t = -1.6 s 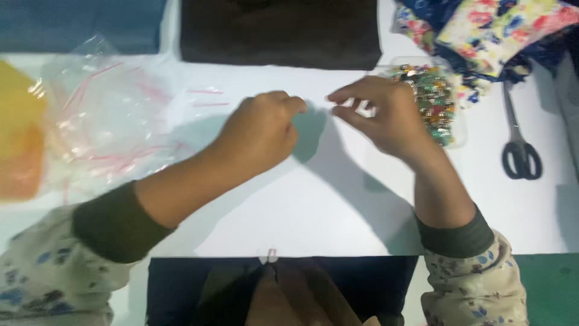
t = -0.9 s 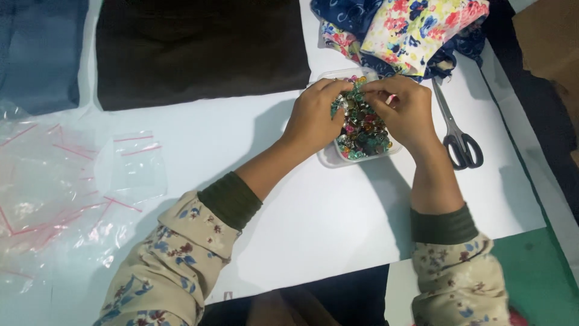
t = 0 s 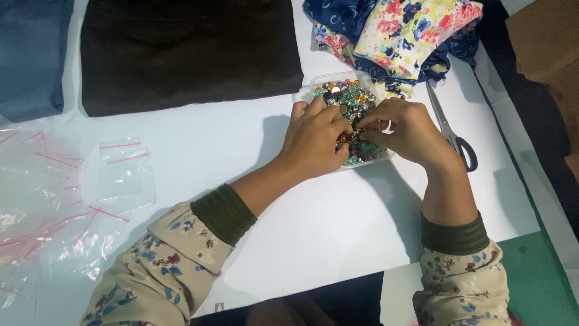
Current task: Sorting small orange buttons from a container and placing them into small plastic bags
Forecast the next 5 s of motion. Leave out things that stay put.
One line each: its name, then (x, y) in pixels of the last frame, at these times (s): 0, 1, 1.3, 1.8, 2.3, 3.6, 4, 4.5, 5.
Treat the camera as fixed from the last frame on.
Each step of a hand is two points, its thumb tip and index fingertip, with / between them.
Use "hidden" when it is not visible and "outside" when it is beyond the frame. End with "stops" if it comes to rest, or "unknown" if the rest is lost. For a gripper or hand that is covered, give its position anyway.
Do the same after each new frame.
small orange button: hidden hidden hidden hidden hidden hidden hidden (365, 115) (373, 101)
left hand: (343, 147)/(346, 134) (344, 145)/(344, 143) (342, 145)/(345, 142) (350, 138)/(355, 121) (355, 142)/(359, 130) (350, 127)/(348, 125) (354, 134)/(354, 125) (355, 132)/(354, 123) (303, 127)/(310, 117)
right hand: (362, 137)/(358, 124) (365, 140)/(358, 125) (370, 126)/(367, 114) (361, 130)/(360, 117) (369, 123)/(367, 105) (366, 124)/(367, 112) (365, 126)/(367, 114) (363, 123)/(366, 111) (367, 101)/(373, 94)

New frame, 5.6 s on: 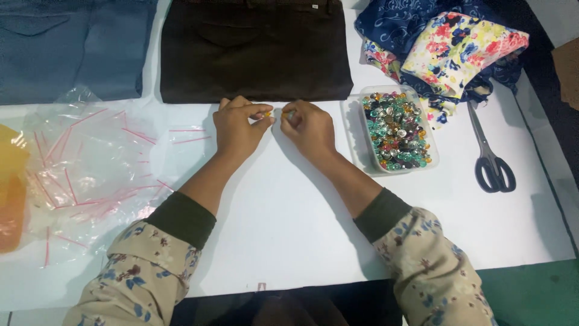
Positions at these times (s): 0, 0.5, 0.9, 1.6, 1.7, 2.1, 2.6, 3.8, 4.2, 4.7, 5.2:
small orange button: (284, 115) (274, 109) (269, 110) stops
small orange button: hidden hidden hidden hidden hidden hidden hidden hidden hidden (399, 130) (337, 125)
left hand: (269, 121)/(270, 110) (259, 117)/(257, 110) (262, 116)/(260, 103) (376, 140)/(383, 133) (391, 135)/(396, 129) (391, 120)/(388, 125) (393, 135)/(388, 131) (391, 138)/(388, 135) (389, 140)/(389, 132) (397, 134)/(394, 127) (262, 134)/(257, 128)
right hand: (283, 121)/(286, 113) (279, 114)/(278, 107) (280, 121)/(279, 115) (409, 125)/(403, 117) (406, 131)/(401, 122) (405, 135)/(399, 122) (404, 142)/(401, 128) (395, 132)/(402, 124) (400, 131)/(405, 122) (401, 130)/(404, 120) (357, 129)/(362, 116)

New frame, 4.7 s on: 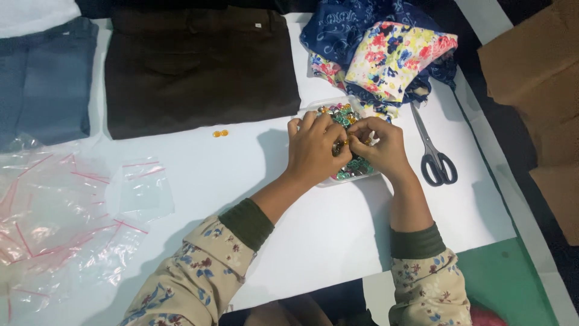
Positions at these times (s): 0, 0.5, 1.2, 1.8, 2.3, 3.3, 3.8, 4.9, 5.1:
small orange button: (345, 142) (289, 143) (217, 144) stops
left hand: (343, 146)/(339, 141) (218, 160)/(211, 156) (214, 152)/(209, 147) (215, 156)/(214, 152) (291, 138)/(297, 132) (341, 126)/(347, 120) (348, 135)/(346, 127) (334, 132)/(339, 125) (292, 143)/(295, 138)
right hand: (349, 141)/(350, 131) (301, 151)/(302, 139) (225, 149)/(223, 140) (231, 158)/(227, 155) (355, 120)/(347, 110) (361, 132)/(353, 120) (363, 136)/(357, 121) (360, 142)/(353, 128) (330, 143)/(323, 131)

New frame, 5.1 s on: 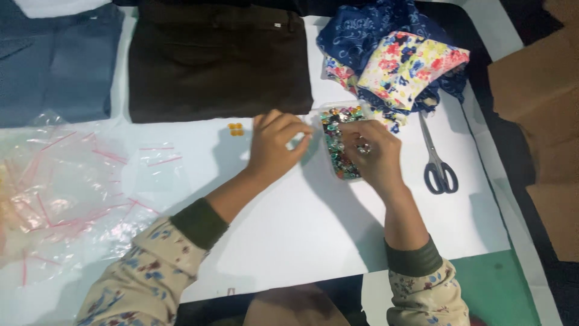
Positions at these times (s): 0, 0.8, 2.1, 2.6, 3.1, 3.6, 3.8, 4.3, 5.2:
left hand: (305, 138)/(309, 134) (231, 146)/(230, 142) (231, 145)/(232, 140) (231, 146)/(233, 137) (235, 147)/(242, 138) (289, 166)/(296, 159) (314, 158)/(319, 147) (327, 129)/(332, 117) (331, 134)/(338, 110)
right hand: (342, 142)/(337, 129) (244, 146)/(242, 138) (244, 143)/(242, 137) (245, 142)/(242, 136) (248, 160)/(245, 153) (331, 155)/(326, 151) (360, 140)/(359, 130) (339, 116)/(334, 108) (334, 121)/(334, 110)

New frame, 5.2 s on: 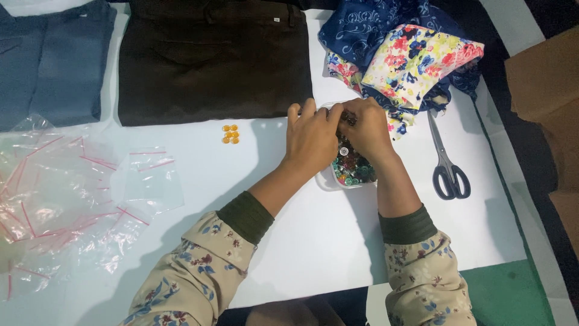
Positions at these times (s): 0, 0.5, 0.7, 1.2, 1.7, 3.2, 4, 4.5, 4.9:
small clear zip bag: (159, 185) (159, 185) (159, 185) (159, 185) (159, 185) (159, 188) (163, 160) (166, 167) (157, 167)
left hand: (331, 136)/(339, 110) (332, 130)/(340, 110) (327, 133)/(329, 122) (227, 155)/(222, 151) (225, 156)/(223, 151) (155, 172)/(145, 155) (158, 150)/(157, 147) (163, 154)/(156, 154) (156, 157)/(144, 164)
right hand: (335, 121)/(335, 110) (338, 114)/(341, 107) (341, 112)/(341, 105) (241, 164)/(236, 161) (236, 155)/(234, 152) (164, 167)/(168, 166) (164, 154)/(165, 137) (167, 155)/(161, 136) (156, 162)/(151, 160)

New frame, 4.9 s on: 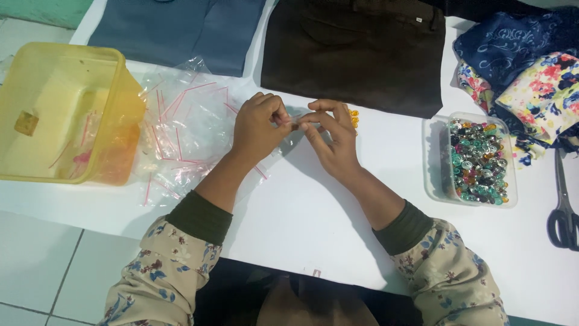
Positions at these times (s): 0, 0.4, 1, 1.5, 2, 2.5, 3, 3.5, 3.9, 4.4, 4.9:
small clear zip bag: (293, 129) (293, 139) (304, 148) (309, 139) (310, 141) (325, 146) (319, 139) (311, 139) (318, 140) stops
left hand: (292, 121)/(284, 124) (305, 151)/(293, 139) (308, 165)/(323, 135) (321, 153)/(324, 126) (322, 154)/(326, 127) (332, 160)/(336, 134) (324, 149)/(326, 125) (323, 149)/(326, 121) stops
right hand: (305, 124)/(300, 121) (302, 139)/(299, 138) (313, 156)/(313, 147) (357, 125)/(356, 116) (350, 135)/(352, 126) (348, 135)/(349, 127) (334, 137)/(334, 124) (352, 141)/(349, 131) (339, 136)/(339, 123) (358, 126)/(356, 121) (352, 129)/(352, 124)

